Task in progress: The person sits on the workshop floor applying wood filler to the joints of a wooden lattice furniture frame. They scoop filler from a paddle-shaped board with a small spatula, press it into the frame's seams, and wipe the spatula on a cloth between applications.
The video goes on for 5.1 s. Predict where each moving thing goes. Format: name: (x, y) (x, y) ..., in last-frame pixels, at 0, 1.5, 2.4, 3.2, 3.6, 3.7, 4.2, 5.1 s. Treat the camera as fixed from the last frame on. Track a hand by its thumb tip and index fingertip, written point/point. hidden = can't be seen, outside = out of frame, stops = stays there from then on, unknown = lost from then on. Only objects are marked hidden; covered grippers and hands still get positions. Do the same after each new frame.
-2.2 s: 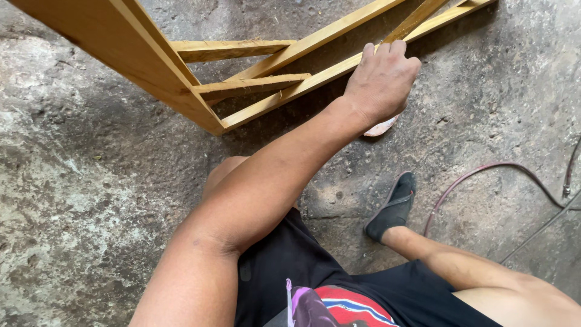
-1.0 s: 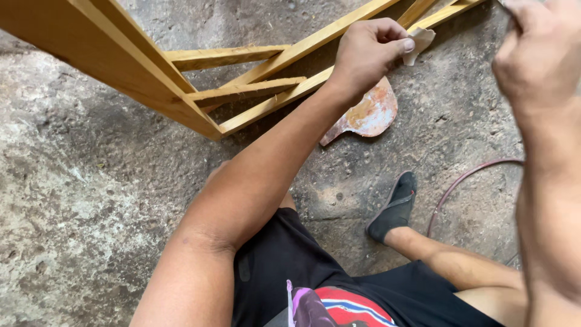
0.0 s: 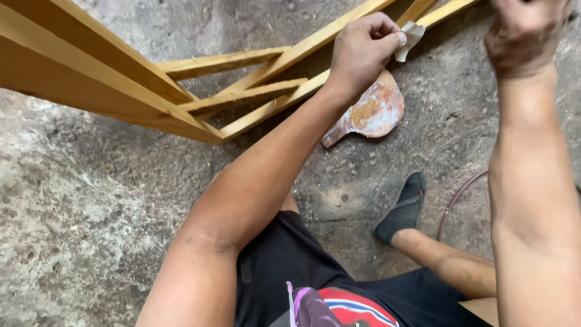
small beige wiping scrap: (409, 39) (407, 39) outside outside outside hidden hidden hidden
left hand: (402, 36)/(400, 42) (398, 35)/(397, 42) outside outside outside outside outside outside

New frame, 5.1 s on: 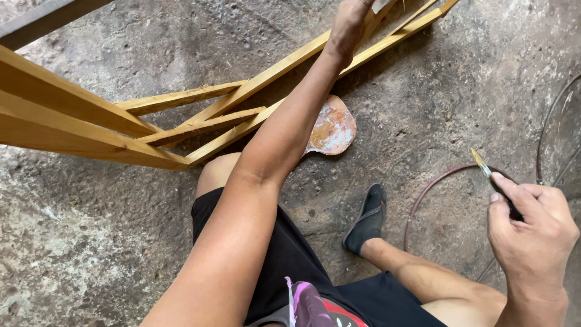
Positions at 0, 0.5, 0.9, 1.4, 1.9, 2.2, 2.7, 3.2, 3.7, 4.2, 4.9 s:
paddle-shaped filler board: (330, 128) (330, 128) (330, 128) (318, 127) (424, 105) outside outside outside outside outside outside
small black-handled spatula: (495, 182) (492, 183) (468, 187) (460, 150) (493, 129) outside outside outside outside outside outside
right hand: (499, 197)/(499, 180) (499, 201)/(499, 183) (477, 205)/(473, 190) (475, 170)/(470, 150) (490, 139)/(483, 118) outside outside outside outside outside outside

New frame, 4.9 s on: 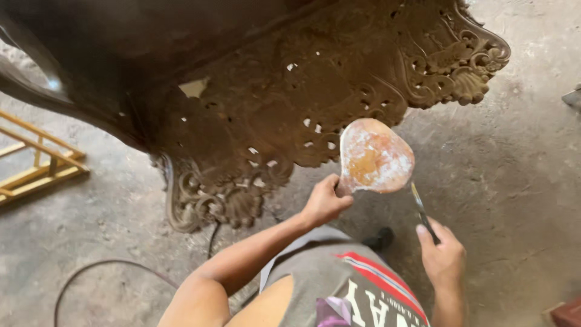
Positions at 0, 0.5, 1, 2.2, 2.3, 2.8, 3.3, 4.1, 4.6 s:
paddle-shaped filler board: (374, 159) (471, 144) outside outside outside outside outside outside outside
small black-handled spatula: (424, 215) outside outside outside outside outside outside outside outside
left hand: (350, 197)/(343, 190) (438, 185)/(431, 183) outside outside outside outside outside outside outside
right hand: (424, 229)/(429, 219) outside outside outside outside outside outside outside outside

